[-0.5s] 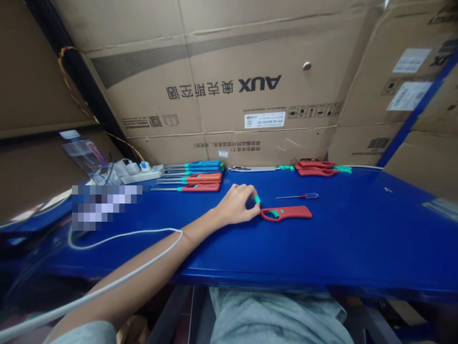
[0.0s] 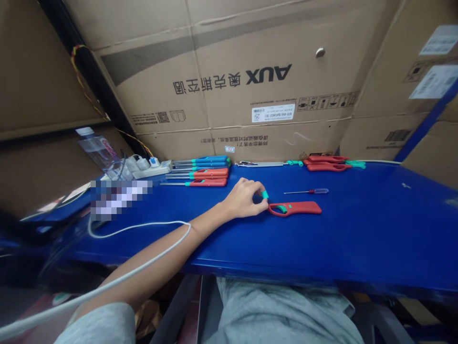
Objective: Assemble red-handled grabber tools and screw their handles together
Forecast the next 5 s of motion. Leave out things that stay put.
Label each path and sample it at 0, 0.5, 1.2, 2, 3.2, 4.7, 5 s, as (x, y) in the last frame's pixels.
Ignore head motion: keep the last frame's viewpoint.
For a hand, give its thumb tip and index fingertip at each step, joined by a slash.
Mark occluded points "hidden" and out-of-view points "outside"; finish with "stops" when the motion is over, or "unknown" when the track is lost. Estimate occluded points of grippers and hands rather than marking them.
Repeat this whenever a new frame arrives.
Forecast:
red-handled tool with metal shaft: (290, 208) (290, 208) (285, 196) (293, 177) (290, 181) (292, 188) (291, 189)
small green plastic collar: (265, 195) (256, 184) (246, 182) (238, 175) (240, 179) (246, 184) (246, 188)
left hand: (265, 202)/(263, 198) (253, 190)/(257, 184) (241, 184)/(246, 183) (239, 177)/(240, 174) (240, 182)/(242, 179) (248, 188)/(252, 185) (248, 188)/(250, 185)

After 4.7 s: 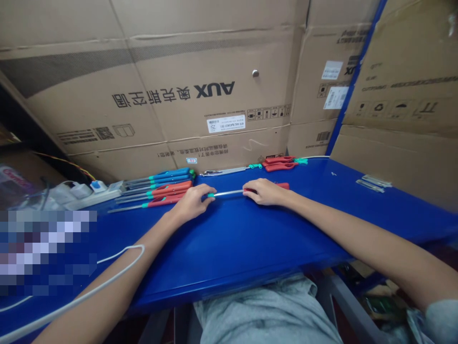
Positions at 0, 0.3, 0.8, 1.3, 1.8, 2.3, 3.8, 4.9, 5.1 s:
red-handled tool with metal shaft: (252, 191) (252, 192) (251, 192) (245, 194) (243, 196) (243, 193) (239, 196) (238, 201) (238, 202)
small green plastic collar: (210, 195) (212, 199) (211, 197) (222, 199) (222, 198) (216, 194) (221, 197) (222, 200) (223, 202)
left hand: (213, 198)/(217, 195) (213, 198)/(216, 195) (213, 196)/(215, 193) (225, 202)/(227, 198) (221, 201)/(224, 198) (215, 197)/(217, 194) (221, 199)/(223, 195) (223, 203)/(225, 199) (224, 204)/(227, 201)
right hand: (244, 193)/(245, 196) (244, 194)/(249, 199) (243, 194)/(248, 199) (237, 198)/(239, 200) (237, 201)/(240, 199) (244, 202)/(245, 194) (240, 204)/(240, 199) (238, 208)/(238, 203) (238, 210)/(237, 204)

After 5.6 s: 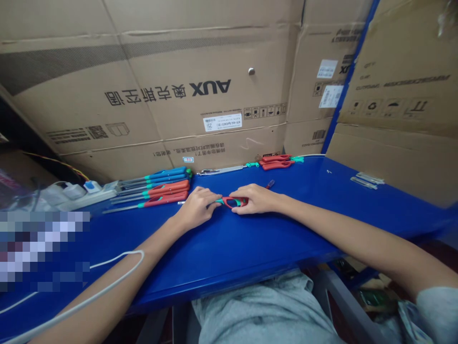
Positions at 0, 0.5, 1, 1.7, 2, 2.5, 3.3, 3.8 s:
red-handled tool with metal shaft: (235, 202) (233, 203) (234, 203) (234, 195) (234, 193) (235, 193) (234, 194) (244, 178)
small green plastic collar: (220, 201) (220, 203) (221, 204) (218, 197) (219, 200) (223, 196) (223, 197) (230, 178)
left hand: (220, 203)/(223, 199) (219, 201)/(224, 201) (219, 201)/(226, 202) (219, 199)/(223, 197) (226, 203)/(223, 200) (227, 198)/(223, 197) (227, 200)/(223, 199) (236, 206)/(239, 204)
right hand: (234, 210)/(240, 207) (232, 212)/(235, 210) (231, 214)/(238, 212) (239, 199)/(235, 196) (234, 196)/(241, 196) (235, 195)/(242, 191) (236, 195)/(239, 187) (244, 178)/(249, 176)

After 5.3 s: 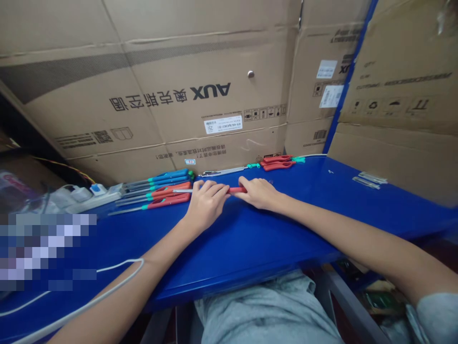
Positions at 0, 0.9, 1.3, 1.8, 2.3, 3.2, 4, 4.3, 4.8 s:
red-handled tool with metal shaft: (236, 190) (231, 200) (232, 194) (232, 195) (233, 196) (234, 196) (234, 200) stops
left hand: (229, 194)/(230, 189) (227, 201)/(223, 209) (222, 197)/(220, 203) (222, 202)/(225, 201) (222, 200)/(223, 206) (227, 202)/(224, 209) (228, 203)/(224, 211) (229, 204)/(224, 212) (231, 206)/(226, 212)
right hand: (234, 193)/(242, 187) (232, 201)/(231, 204) (240, 196)/(235, 191) (239, 195)/(236, 193) (239, 197)/(236, 194) (241, 197)/(238, 193) (236, 204)/(233, 201) (235, 203)/(235, 204) (233, 204)/(235, 205)

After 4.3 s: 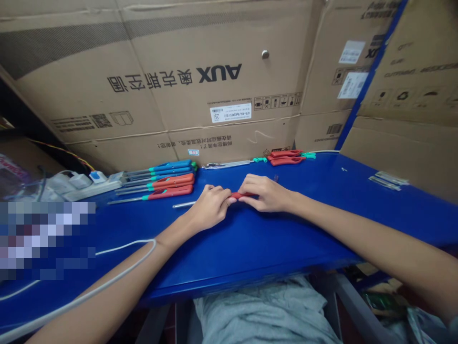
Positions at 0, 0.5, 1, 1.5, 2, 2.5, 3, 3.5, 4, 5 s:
red-handled tool with metal shaft: (238, 196) (237, 196) (239, 190) (234, 188) (233, 188) (229, 200) (236, 202) stops
left hand: (233, 198)/(228, 207) (236, 201)/(230, 207) (233, 199)/(229, 201) (229, 193)/(219, 200) (225, 189)/(227, 188) (234, 206)/(232, 198) (238, 206)/(236, 204) (238, 208)/(236, 205) (239, 209)/(237, 207) (239, 209)/(239, 204)
right hand: (241, 199)/(241, 200) (238, 200)/(240, 200) (241, 195)/(237, 183) (247, 192)/(238, 182) (244, 191)/(238, 177) (258, 164)/(258, 167) (344, 163)/(341, 165) (344, 170)/(344, 169) unknown

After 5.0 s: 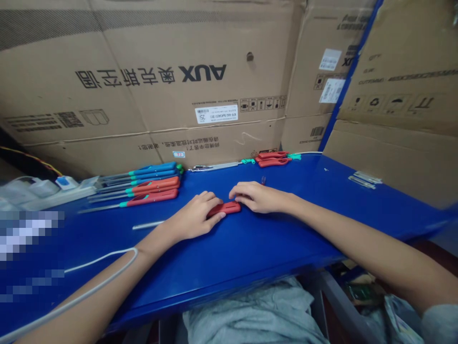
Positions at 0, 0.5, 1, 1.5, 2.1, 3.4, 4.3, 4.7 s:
right hand: (236, 199)/(230, 202) (234, 200)/(229, 203) (235, 201)/(230, 200) (235, 201)/(232, 199) (239, 198)/(234, 201) (240, 204)/(237, 206) stops

